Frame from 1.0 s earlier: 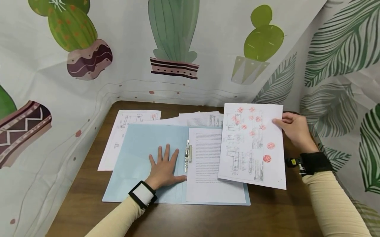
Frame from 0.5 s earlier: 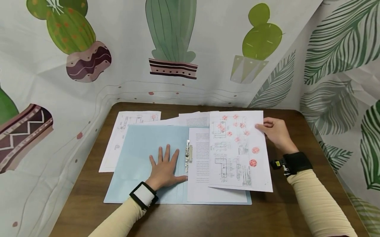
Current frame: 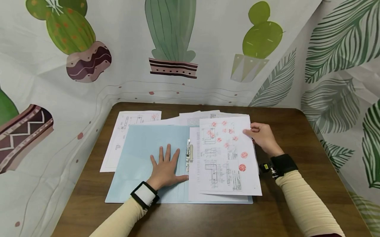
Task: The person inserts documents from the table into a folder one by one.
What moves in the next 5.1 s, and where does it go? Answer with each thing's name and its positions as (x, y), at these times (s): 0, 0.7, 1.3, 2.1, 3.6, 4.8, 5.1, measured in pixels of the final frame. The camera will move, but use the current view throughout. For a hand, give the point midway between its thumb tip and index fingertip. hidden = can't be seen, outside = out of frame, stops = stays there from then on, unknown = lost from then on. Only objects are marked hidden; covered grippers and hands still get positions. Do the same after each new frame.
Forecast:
technical drawing sheet with many red stamps: (227, 155) (219, 161) (217, 162) stops
right hand: (241, 129) (233, 134) (230, 136) (230, 136) (229, 137) (240, 126) (242, 121)

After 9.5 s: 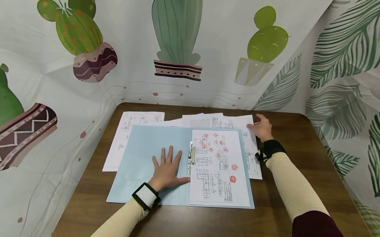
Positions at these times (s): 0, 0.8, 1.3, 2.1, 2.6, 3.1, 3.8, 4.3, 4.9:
technical drawing sheet with one faint stamp: (243, 128) (243, 127) (243, 128) (255, 136) (271, 127) (290, 117) (274, 127) (249, 142) (231, 157)
right hand: (250, 119) (248, 124) (249, 124) (267, 112) (295, 100) (325, 92) (302, 107) (271, 120) (247, 133)

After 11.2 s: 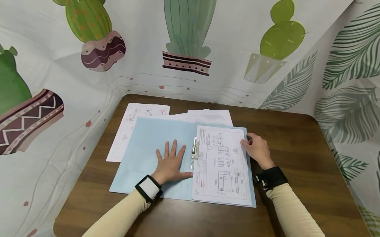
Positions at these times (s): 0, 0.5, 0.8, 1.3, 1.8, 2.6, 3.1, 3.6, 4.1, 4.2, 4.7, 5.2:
right hand: (242, 137) (249, 128) (250, 117) (235, 108) (226, 108) (219, 114) (218, 115) (218, 115) (217, 114) (218, 113) (224, 109) (224, 115)

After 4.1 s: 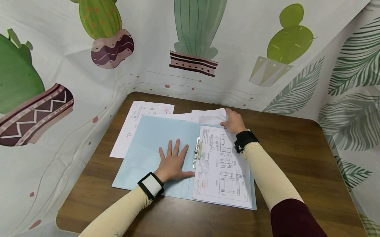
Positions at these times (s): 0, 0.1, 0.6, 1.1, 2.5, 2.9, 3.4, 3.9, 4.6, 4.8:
printed text sheet: (213, 118) (213, 118) (216, 118) (216, 118) (222, 111) (229, 107) (246, 92) (272, 90) (263, 125) (254, 136)
right hand: (221, 116) (222, 114) (228, 111) (228, 116) (238, 102) (246, 92) (273, 77) (306, 80) (290, 109) (279, 116)

